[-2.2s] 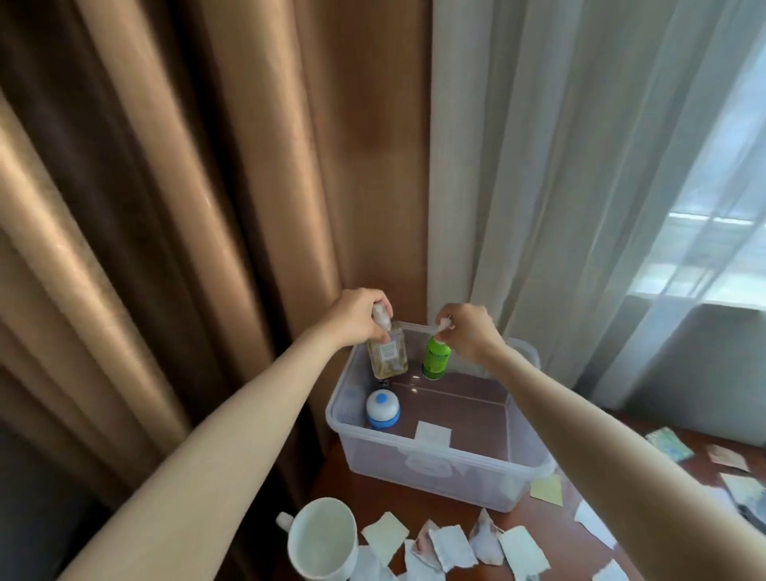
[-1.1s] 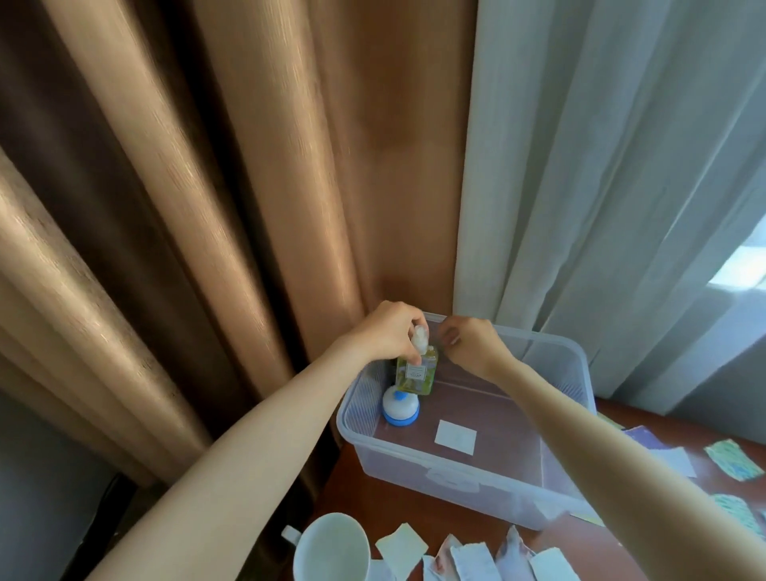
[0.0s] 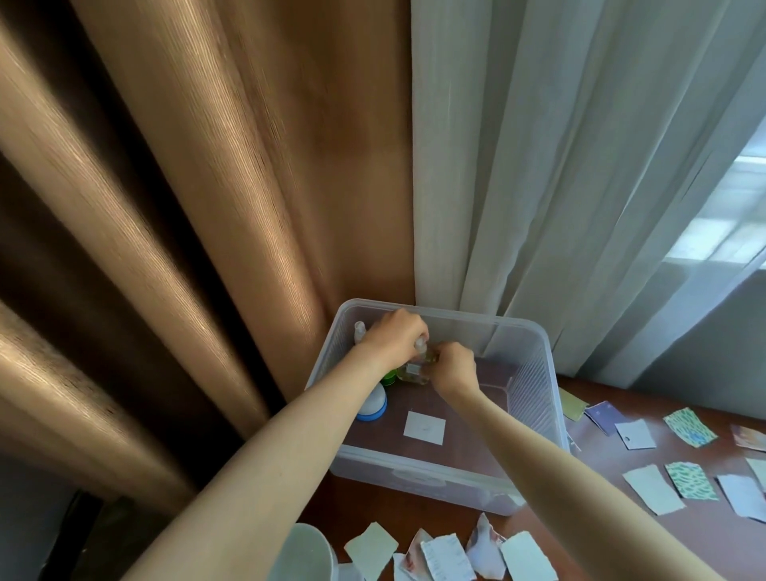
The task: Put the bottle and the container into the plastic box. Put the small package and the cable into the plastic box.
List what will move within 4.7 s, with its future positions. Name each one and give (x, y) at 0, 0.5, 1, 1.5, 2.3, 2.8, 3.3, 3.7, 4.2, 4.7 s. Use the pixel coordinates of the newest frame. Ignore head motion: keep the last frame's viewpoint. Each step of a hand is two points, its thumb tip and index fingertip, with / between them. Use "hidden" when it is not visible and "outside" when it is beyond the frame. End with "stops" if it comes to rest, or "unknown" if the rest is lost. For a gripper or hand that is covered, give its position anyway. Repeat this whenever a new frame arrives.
silver foil packet with dark contents: hidden hidden hidden outside outside outside outside outside outside (419, 529)
left hand: (413, 346)/(425, 337) (400, 328)/(421, 317) (412, 340)/(431, 317) (429, 375)/(448, 351) outside outside outside outside outside (408, 572)/(420, 572)
right hand: (427, 367)/(427, 357) (426, 359)/(430, 365) (447, 370)/(451, 369) (474, 399)/(460, 377) outside outside outside outside outside outside/(442, 531)

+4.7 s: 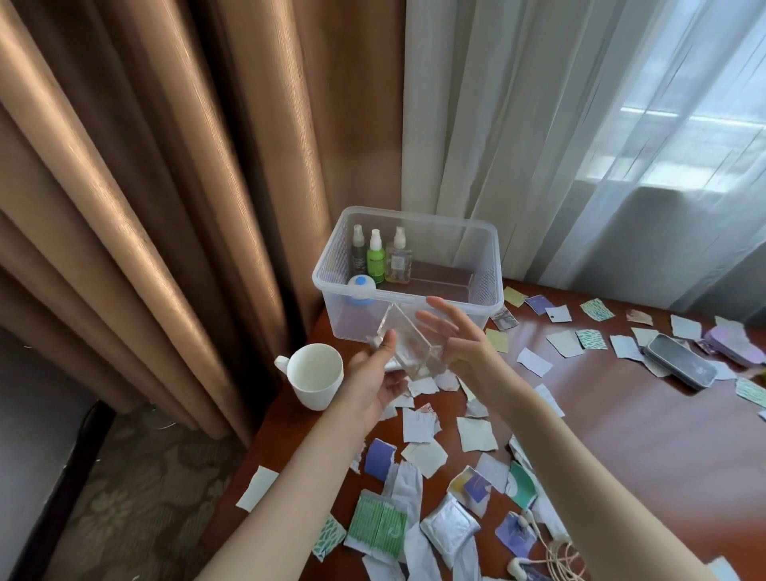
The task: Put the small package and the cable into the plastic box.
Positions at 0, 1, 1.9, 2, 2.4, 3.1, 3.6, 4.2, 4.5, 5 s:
small clear plastic container: (414, 339) (409, 283) (398, 282) stops
silver foil packet with dark contents: (401, 352) (366, 251) (394, 268) (396, 270) (400, 271) (395, 281) stops
left hand: (395, 331)/(402, 339) (369, 250)/(364, 244) (385, 264)/(385, 258) (389, 266)/(388, 262) (393, 278)/(392, 267) (376, 282)/(384, 280) (375, 281)/(389, 277) (384, 248)/(397, 250) (384, 281)/(398, 283) (366, 444)/(382, 439)
right hand: (434, 356)/(417, 302) (418, 299)/(414, 272) (421, 290)/(420, 279) (422, 271)/(419, 273) (412, 272)/(412, 268) (412, 280)/(399, 275) (417, 273)/(403, 272) (419, 245)/(405, 250) (429, 301)/(410, 299) (400, 469)/(385, 455)

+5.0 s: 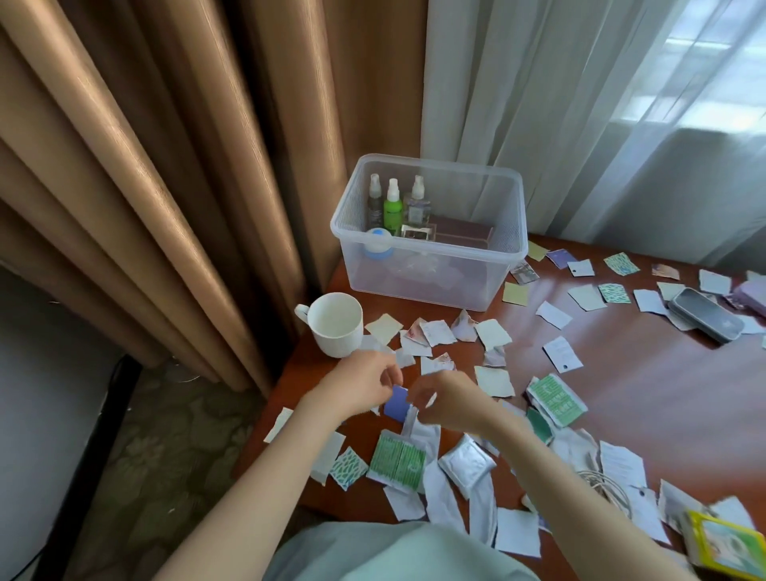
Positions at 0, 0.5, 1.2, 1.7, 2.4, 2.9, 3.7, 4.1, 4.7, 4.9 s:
green and white sachet: (397, 461) (404, 460) (430, 425) (450, 392) (457, 384) (451, 363) (443, 295) (434, 217) (433, 205) (427, 203)
green and white sachet: (557, 399) (557, 399) (540, 389) (520, 381) (506, 382) (482, 361) (461, 302) (438, 222) (435, 209) (429, 207)
left hand: (387, 386)/(403, 382) (397, 462)/(408, 418) (431, 418)/(428, 409) (440, 387)/(445, 375) (446, 379)/(444, 364) (448, 357)/(455, 346) (443, 292)/(452, 278) (420, 211)/(428, 200) (398, 221)/(404, 218) (400, 228)/(401, 237)
right hand: (420, 411)/(405, 398) (429, 452)/(419, 432) (523, 410)/(560, 380) (544, 393)/(531, 373) (519, 375)/(535, 355) (474, 338)/(488, 330) (445, 277)/(457, 263) (453, 213)/(450, 205) (452, 207)/(445, 207) (446, 204)/(440, 206)

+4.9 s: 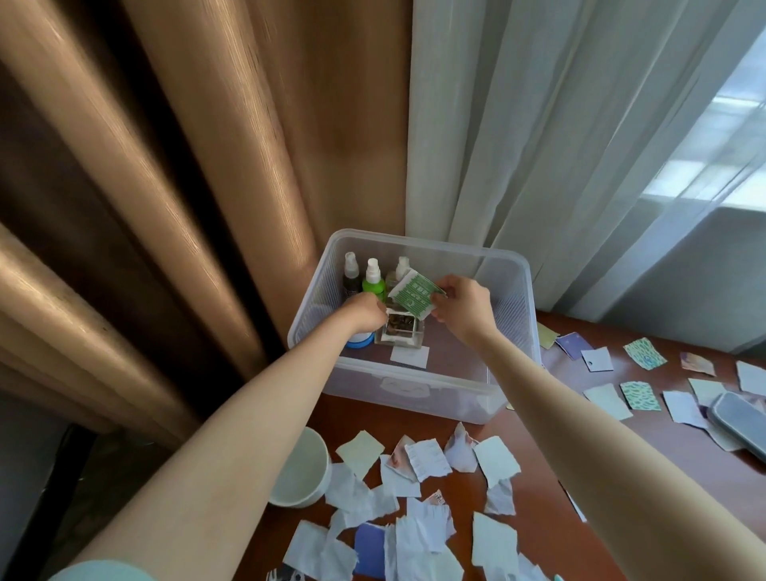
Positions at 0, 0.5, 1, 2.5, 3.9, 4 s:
green and white sachet: (414, 294) (415, 298) (419, 292) (404, 308) stops
green and white sachet: (416, 295) (417, 299) (422, 293) (404, 308) stops
left hand: (382, 317)/(383, 325) (387, 313)/(388, 322) (396, 319)/(400, 312) (386, 326)/(378, 322) (484, 539)/(497, 533) (486, 578)/(496, 559)
right hand: (438, 296)/(430, 294) (440, 300)/(432, 299) (447, 294)/(440, 292) (435, 313)/(431, 314) (538, 512)/(524, 486) (539, 555)/(521, 525)

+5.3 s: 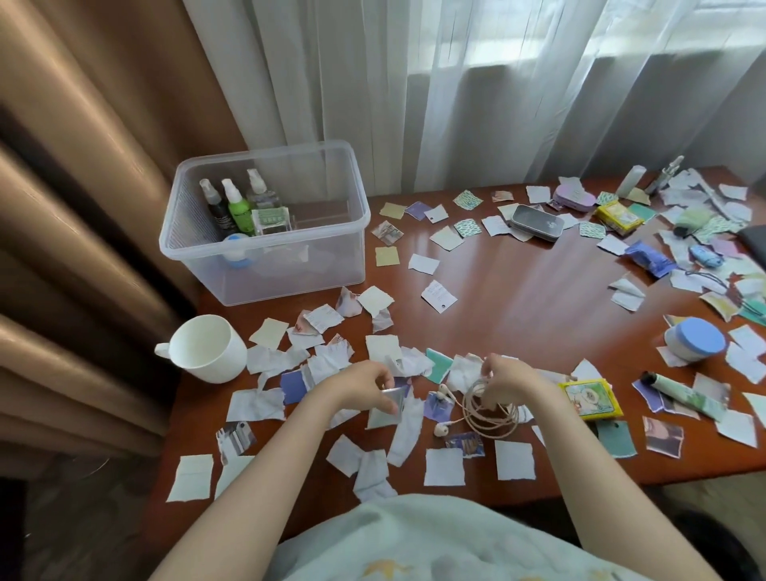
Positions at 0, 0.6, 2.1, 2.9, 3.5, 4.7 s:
silver foil packet: (390, 397) (414, 394) (375, 325) (351, 315) (355, 312) (332, 271)
coiled white earphone cable: (487, 410) (490, 399) (420, 324) (383, 284) (372, 279) (342, 283)
left hand: (399, 405)/(394, 392) (411, 375)/(414, 366) (419, 276)/(416, 295) (375, 278)/(380, 286) (369, 268)/(346, 270) (335, 257)/(324, 255)
right hand: (489, 397)/(484, 372) (496, 387)/(489, 375) (407, 302)/(405, 305) (389, 269)/(386, 271) (371, 275)/(355, 278) (335, 272)/(318, 282)

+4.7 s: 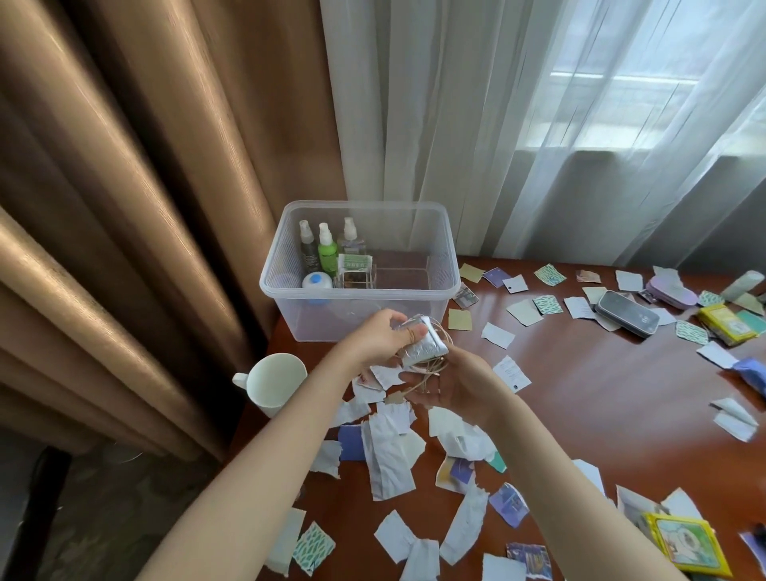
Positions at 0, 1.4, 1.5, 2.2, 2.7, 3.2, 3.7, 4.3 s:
silver foil packet: (421, 341) (356, 254) (353, 257) (349, 271) (354, 274) (354, 274) (354, 274) hidden
coiled white earphone cable: (431, 357) (353, 257) (351, 259) (347, 274) (357, 268) (363, 274) stops
left hand: (425, 326)/(409, 317) (339, 274)/(338, 265) (337, 276)/(341, 271) (332, 284)/(329, 287) (335, 281)/(332, 280) (337, 289)/(343, 291) (329, 286)/(329, 291) (354, 255)/(369, 261)
right hand: (422, 341)/(404, 348) (358, 244)/(357, 240) (356, 248)/(353, 242) (355, 274)/(341, 258) (370, 249)/(344, 249) (381, 257)/(376, 258) (377, 278)/(379, 282) (386, 254)/(380, 258)

